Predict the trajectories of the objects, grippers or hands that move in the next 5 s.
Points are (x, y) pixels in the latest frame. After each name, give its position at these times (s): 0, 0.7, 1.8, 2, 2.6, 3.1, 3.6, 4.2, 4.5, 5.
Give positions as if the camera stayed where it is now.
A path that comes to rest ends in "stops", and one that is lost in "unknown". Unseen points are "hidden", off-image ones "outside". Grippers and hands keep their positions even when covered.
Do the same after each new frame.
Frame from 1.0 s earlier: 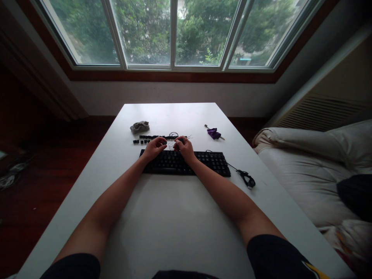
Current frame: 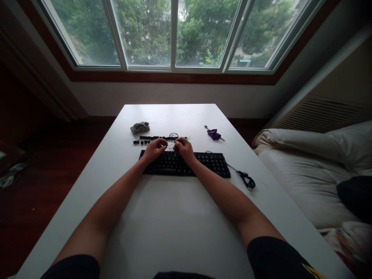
wire keycap puller: (183, 141) (182, 141) (179, 143) (178, 143) (179, 143) (178, 143) (178, 144) (177, 144) stops

